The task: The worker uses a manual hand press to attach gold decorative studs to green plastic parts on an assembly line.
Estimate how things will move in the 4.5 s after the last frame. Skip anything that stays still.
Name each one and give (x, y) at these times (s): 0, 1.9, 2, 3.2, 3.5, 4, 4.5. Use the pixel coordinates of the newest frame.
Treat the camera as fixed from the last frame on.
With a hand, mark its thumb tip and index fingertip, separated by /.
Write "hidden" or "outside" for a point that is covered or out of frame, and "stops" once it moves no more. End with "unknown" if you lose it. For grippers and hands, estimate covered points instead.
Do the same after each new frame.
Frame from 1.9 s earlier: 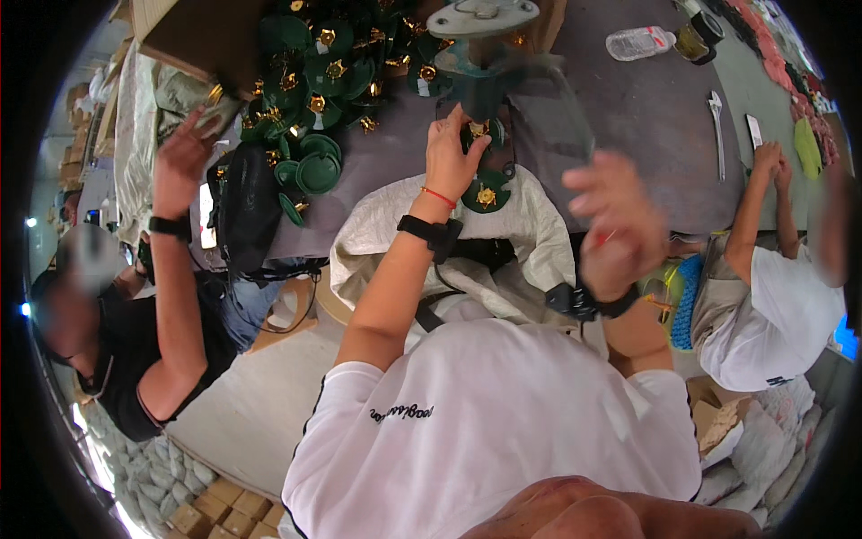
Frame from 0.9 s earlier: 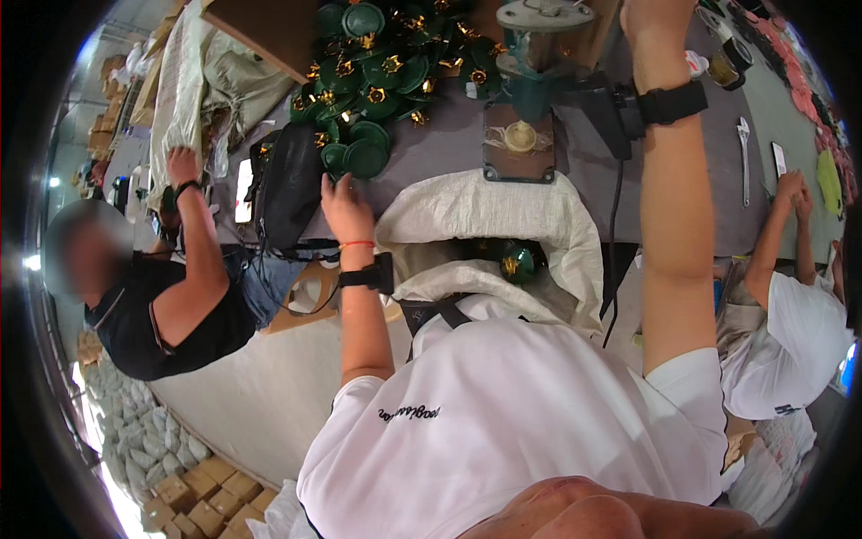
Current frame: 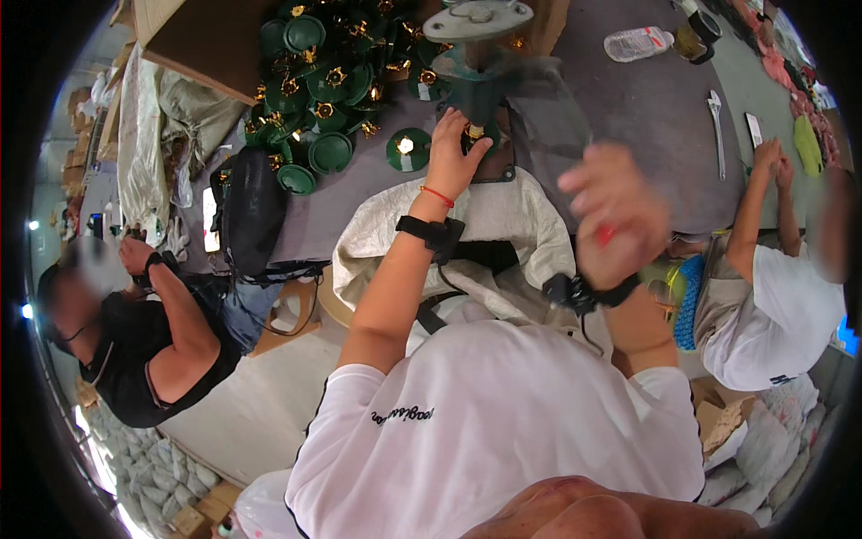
metal press lever with red knob: (582, 141) (600, 116) (587, 145) (556, 20) (548, 22) (577, 133) (567, 23)
green disc with gold stud: (408, 148) (469, 135) (468, 134) (469, 191) stops
green disc with gold stud: (330, 152) (330, 152) (330, 152) (327, 161) (460, 137) (473, 137) (475, 136)
left hand: (485, 143)/(470, 119) (480, 146)/(457, 115) (482, 145)/(459, 114) (346, 155)/(332, 149) (451, 143)/(442, 125) (485, 144)/(468, 122) (485, 144)/(469, 125)
right hand: (600, 192)/(586, 193) (613, 133)/(582, 142) (594, 182)/(574, 176) outside outside (604, 188)/(588, 182) outside

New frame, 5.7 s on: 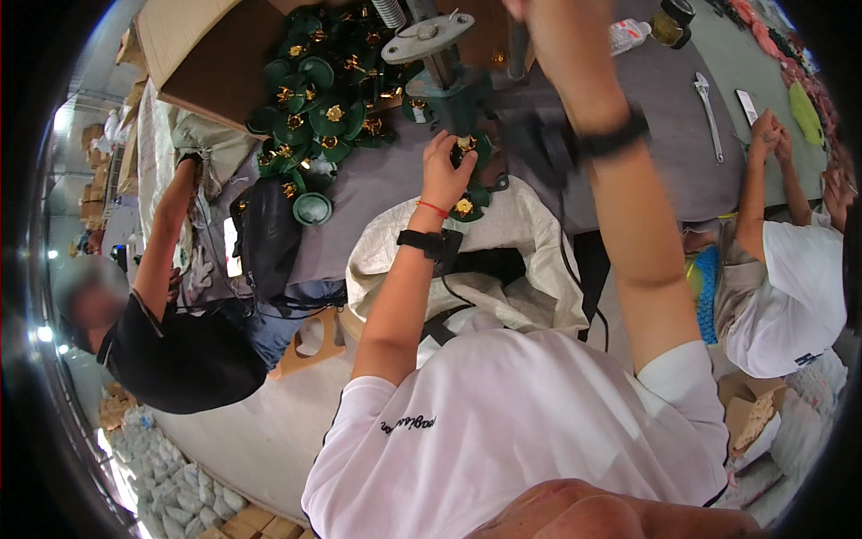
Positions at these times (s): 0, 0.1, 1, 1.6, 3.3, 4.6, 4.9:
metal press lever with red knob: (519, 40) (551, 110) (517, 18) (516, 28) (523, 23) (509, 47) (542, 137)
green disc with gold stud: (469, 148) (472, 148) (478, 223) stops
green disc with gold stud: hidden hidden (381, 137) (462, 152) (485, 196) stops
green disc with gold stud: hidden hidden hidden hidden (376, 110) (463, 147) (475, 146)
left hand: (475, 155)/(459, 137) (476, 156)/(460, 136) (423, 144)/(407, 130) (476, 172)/(471, 153) (357, 111)/(350, 98) (477, 155)/(453, 130) (491, 153)/(467, 123)
right hand: outside (571, 123)/(560, 138) outside outside outside outside (557, 228)/(551, 231)

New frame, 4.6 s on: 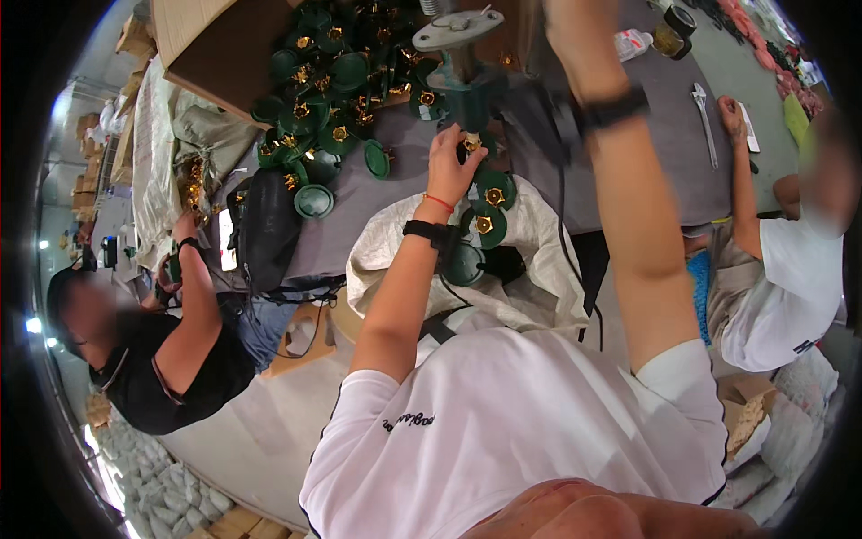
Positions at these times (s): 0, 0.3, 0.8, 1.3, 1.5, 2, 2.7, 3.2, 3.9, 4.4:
metal press lever with red knob: (536, 47) (557, 136) (549, 28) (545, 32) (545, 35) (557, 131) (546, 16) (533, 30) (546, 34) (557, 133)
green disc with gold stud: (471, 144) (483, 143) (481, 187) (477, 223) stops
green disc with gold stud: (377, 159) (377, 159) (377, 159) (435, 141) (476, 146) (484, 145) (488, 201) stops
green disc with gold stud: (314, 202) (314, 202) (314, 202) (314, 202) (314, 202) (314, 202) (314, 202) (398, 159) (485, 146) (487, 145)
left hand: (483, 154)/(460, 128) (498, 152)/(475, 121) (494, 186)/(485, 172) (428, 156)/(421, 139) (481, 156)/(465, 136) (494, 155)/(477, 132) (466, 199)/(445, 171) (390, 172)/(390, 155) (484, 154)/(470, 131) (492, 153)/(471, 127)
right hand: outside (568, 223)/(562, 227) outside outside outside (566, 231)/(563, 228) outside outside outside (572, 219)/(567, 219)

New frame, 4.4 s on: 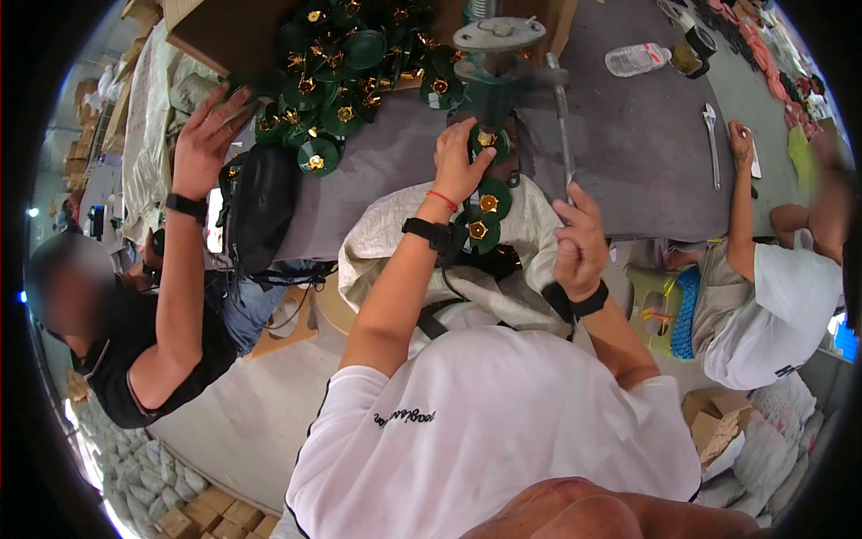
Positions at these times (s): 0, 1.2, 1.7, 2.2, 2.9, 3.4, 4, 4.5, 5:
metal press lever with red knob: (564, 137) (556, 33) (585, 119) (586, 65) (556, 42) (559, 43) (560, 37) (566, 139) outside
green disc with gold stud: (488, 143) (464, 196) (464, 196) (464, 196) (440, 192) (476, 200) (483, 143) (485, 144) (474, 158)
green disc with gold stud: (317, 158) (429, 150) (482, 141) (483, 142) (411, 162) stops
left hand: (491, 151)/(471, 123) (426, 157)/(415, 135) (485, 150)/(469, 134) (490, 150)/(475, 132) (441, 202)/(423, 178) (467, 215)/(464, 188) (480, 150)/(465, 132) (488, 150)/(471, 131) (468, 172)/(462, 150)
right hand: (575, 224)/(569, 223) outside (608, 158)/(594, 173) outside/(601, 2) outside outside outside (561, 241)/(558, 237) outside

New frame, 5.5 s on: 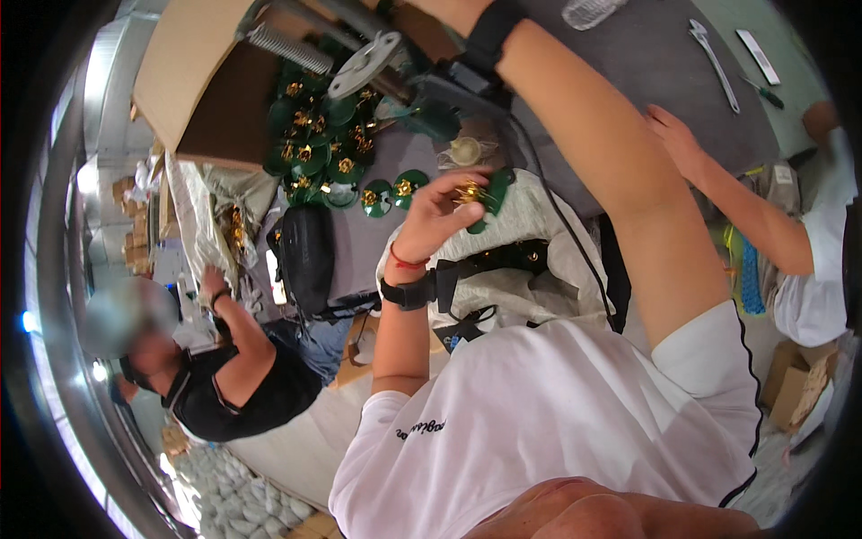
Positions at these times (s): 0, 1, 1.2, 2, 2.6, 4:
metal press lever with red knob: outside (493, 16) (505, 15) (498, 27) (497, 25) (497, 1)
green disc with gold stud: (409, 187) (402, 184) (402, 217) (460, 220) (472, 242) hidden
green disc with gold stud: (376, 198) (370, 176) (380, 189) (426, 198) (442, 213) (490, 143)
left hand: (489, 211)/(492, 179) (415, 187)/(400, 179) (397, 212)/(399, 202) (469, 234)/(457, 215) (447, 228)/(447, 215) (518, 155)/(503, 149)

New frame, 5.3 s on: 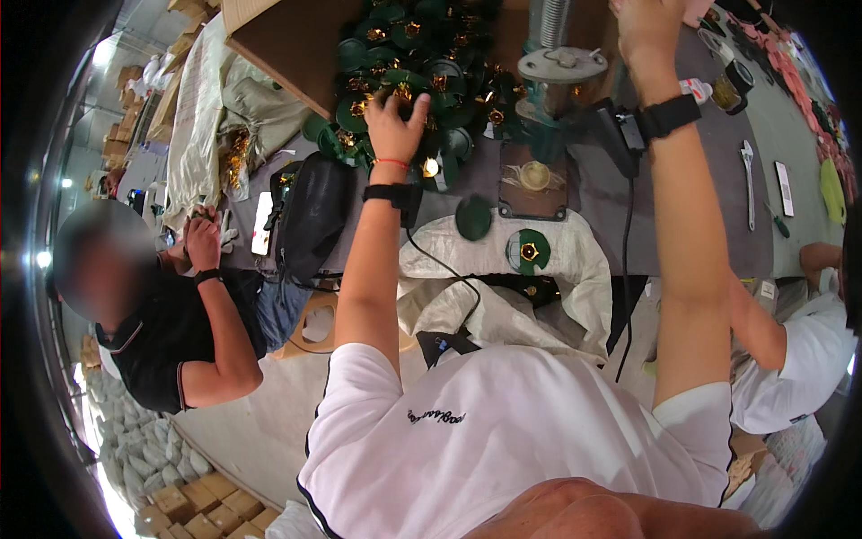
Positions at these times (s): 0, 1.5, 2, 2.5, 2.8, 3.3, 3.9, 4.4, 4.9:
metal press lever with red knob: (617, 70) hidden hidden outside outside hidden hidden hidden hidden
green disc with gold stud: hidden hidden (429, 333) hidden hidden hidden (491, 337) (495, 344) (541, 310)
white woven sack: (505, 286) (502, 291) (487, 308) (493, 289) (493, 289) (493, 289) (505, 318) stops
left hand: (423, 99)/(403, 103) (440, 320)/(433, 323) (417, 302)/(418, 301) (463, 226)/(452, 208) (326, 185)/(324, 180) (402, 207)/(402, 192) (502, 323)/(497, 311) (506, 302)/(501, 294) (512, 275)/(507, 270)

